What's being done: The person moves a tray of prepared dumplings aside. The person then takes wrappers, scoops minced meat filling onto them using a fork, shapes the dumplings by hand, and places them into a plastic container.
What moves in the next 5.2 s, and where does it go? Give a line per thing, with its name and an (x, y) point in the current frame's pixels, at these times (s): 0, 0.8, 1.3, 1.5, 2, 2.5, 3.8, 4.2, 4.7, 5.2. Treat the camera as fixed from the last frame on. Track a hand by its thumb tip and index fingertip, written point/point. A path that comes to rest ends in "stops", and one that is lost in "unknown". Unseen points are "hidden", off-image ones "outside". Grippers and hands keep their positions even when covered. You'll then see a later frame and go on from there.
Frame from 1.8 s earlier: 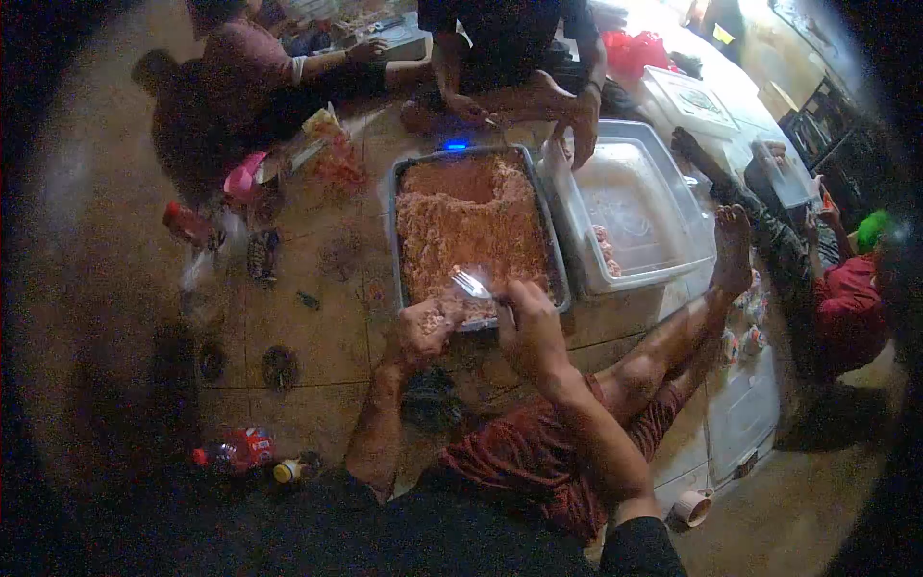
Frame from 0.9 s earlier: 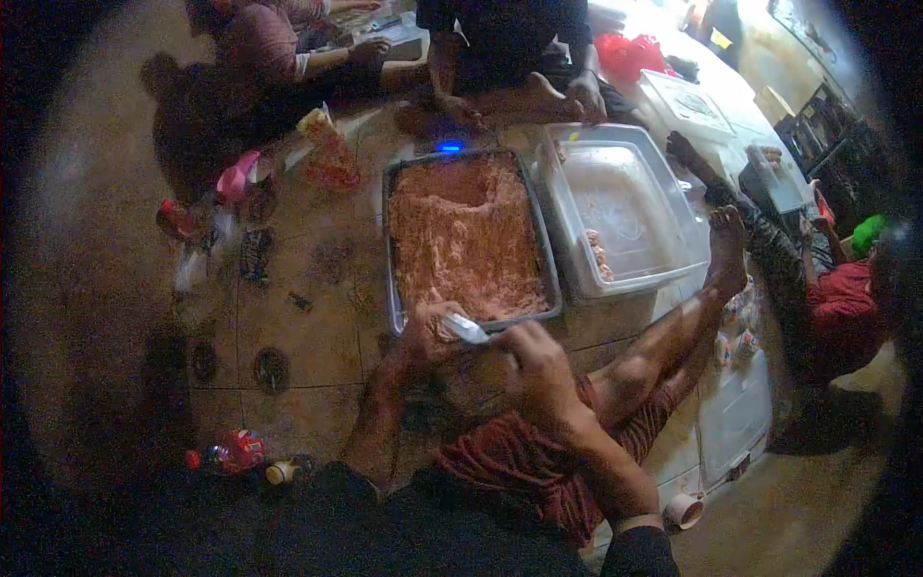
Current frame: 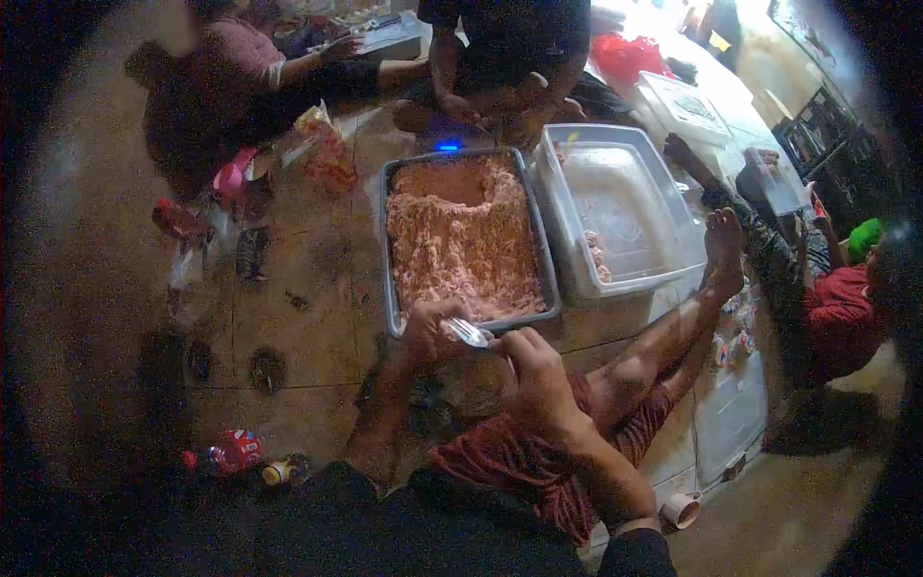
metal fork: (473, 336) hidden hidden hidden hidden (591, 365) (493, 352) (534, 347) (512, 349) (530, 313)
meat dumpling in round wrapper: (448, 329) (482, 297) (601, 242) (596, 236) (585, 224) stops
left hand: (482, 340)/(467, 329) (471, 319)/(477, 286) (470, 320)/(467, 275) (459, 333)/(461, 310) (466, 335)/(467, 317) (569, 375)/(566, 361) (455, 363)/(470, 356) (407, 311)/(500, 316) (434, 321)/(522, 331) (390, 357)/(424, 349)
right hand: (510, 354)/(508, 342) (501, 308)/(505, 281) (597, 242)/(604, 229) (603, 212)/(607, 207) (596, 196)/(597, 204) (610, 340)/(613, 338) (494, 377)/(495, 354) (546, 357)/(545, 345) (526, 378)/(530, 367) (538, 326)/(544, 321)

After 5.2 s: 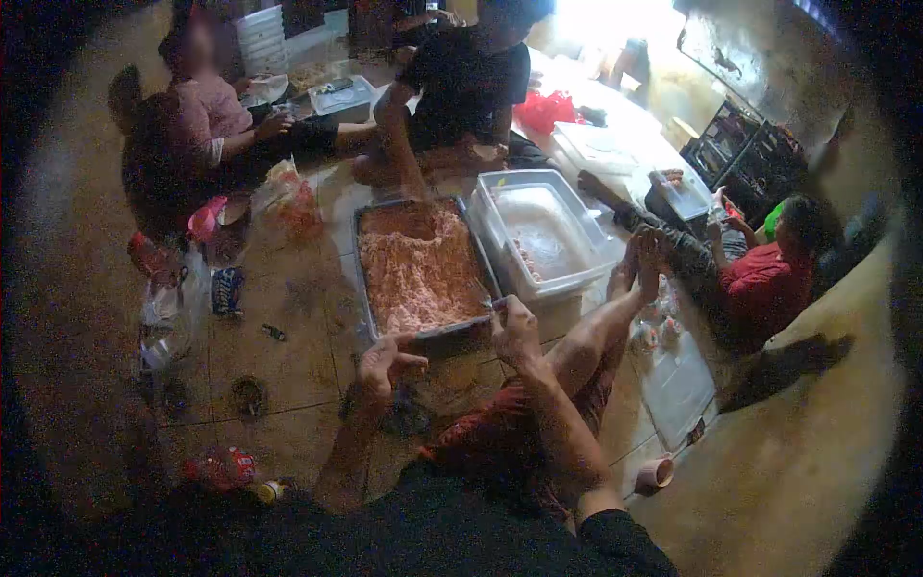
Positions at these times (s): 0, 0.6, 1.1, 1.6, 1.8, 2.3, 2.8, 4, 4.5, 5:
metal fork: (487, 300) (501, 300) (530, 306) (474, 305) (455, 283) (434, 315) (424, 311) (443, 290) (472, 290) (480, 291)
meat dumpling in round wrapper: hidden hidden hidden hidden hidden hidden hidden hidden (466, 364) (445, 376)
left hand: (385, 343)/(409, 338) (442, 384)/(434, 371) (453, 384)/(454, 371) (455, 378)/(457, 368) (461, 380)/(457, 368) (465, 382)/(460, 375) (455, 386)/(451, 379) (467, 386)/(466, 384) (463, 356)/(456, 359) (455, 373)/(448, 379)
right hand: (495, 308)/(498, 305) (516, 312)/(517, 309) (543, 315)/(542, 314) (495, 306)/(495, 300) (472, 285)/(465, 277) (446, 299)/(432, 294) (434, 306)/(421, 301) (449, 292)/(450, 288) (482, 293)/(484, 289) (492, 296)/(491, 293)

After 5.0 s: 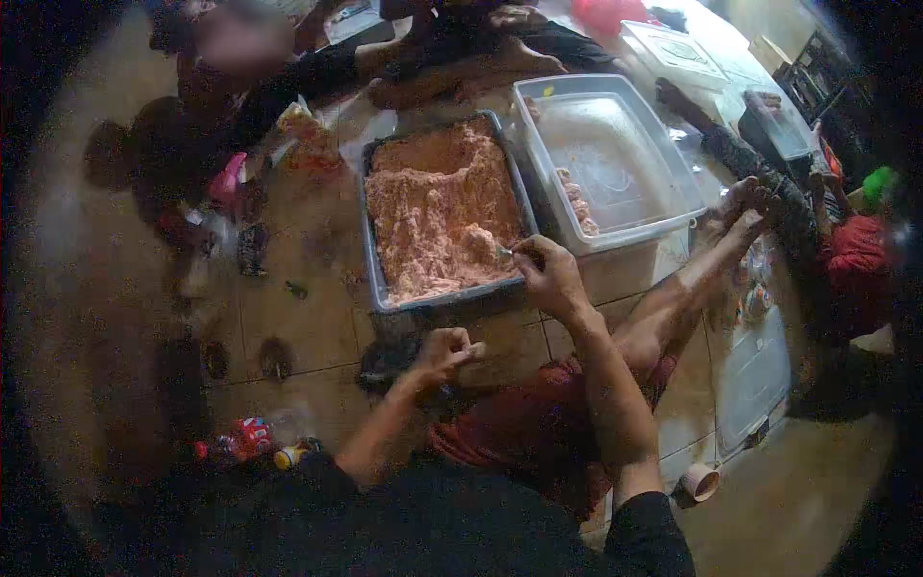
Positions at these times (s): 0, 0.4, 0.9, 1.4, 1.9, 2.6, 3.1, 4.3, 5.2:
metal fork: (503, 250) (500, 249) (470, 302) (485, 322) (477, 315) (482, 306) (485, 268) (462, 305) (464, 327)
meat dumpling in round wrapper: (464, 351) (451, 337) (454, 288) (458, 308) (450, 313) (441, 306) (449, 359) (436, 301) (442, 309)
left hand: (476, 347)/(468, 353) (453, 324)/(462, 317) (376, 273)/(453, 254) (390, 274)/(451, 257) (393, 271)/(467, 264) (395, 271)/(465, 268) (425, 317)/(465, 333) (396, 279)/(451, 267) (397, 275)/(453, 270)
right hand: (520, 257)/(520, 251) (515, 256)/(515, 250) (495, 313)/(487, 299) (512, 343)/(503, 330) (518, 333)/(507, 320) (518, 334)/(509, 317) (515, 271)/(509, 259) (494, 320)/(489, 308) (491, 346)/(490, 338)

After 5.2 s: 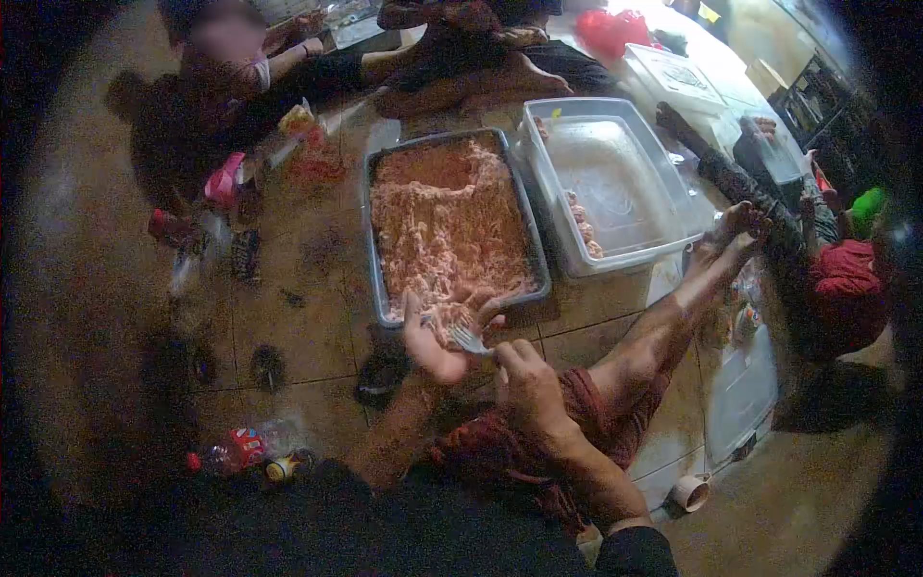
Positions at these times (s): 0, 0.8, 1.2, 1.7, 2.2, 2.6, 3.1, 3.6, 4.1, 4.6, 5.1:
metal fork: (475, 345) (483, 339) (498, 323) (510, 300) (493, 291) (499, 313) (521, 304) (537, 329) (557, 284) (505, 331) (524, 319)
meat dumpling in round wrapper: (451, 326) (442, 328) (425, 318) (477, 345) (464, 341) (443, 308) (422, 302) (397, 298) (408, 311) (447, 304) (451, 315)
left hand: (406, 290)/(464, 288) (395, 290)/(455, 285) (370, 289)/(418, 274) (423, 296)/(474, 288) (483, 349)/(489, 324) (479, 320)/(470, 306) (452, 312)/(446, 299) (423, 300)/(420, 289) (430, 305)/(425, 292) (446, 301)/(458, 304) (487, 318)/(467, 313)
right hand: (501, 364)/(500, 356) (516, 352)/(512, 340) (525, 340)/(524, 328) (497, 329)/(503, 317) (492, 321)/(497, 312) (499, 331)/(498, 335) (516, 313)/(519, 315) (554, 326)/(543, 303) (549, 301)/(571, 290) (513, 346)/(507, 338) (528, 342)/(525, 331)

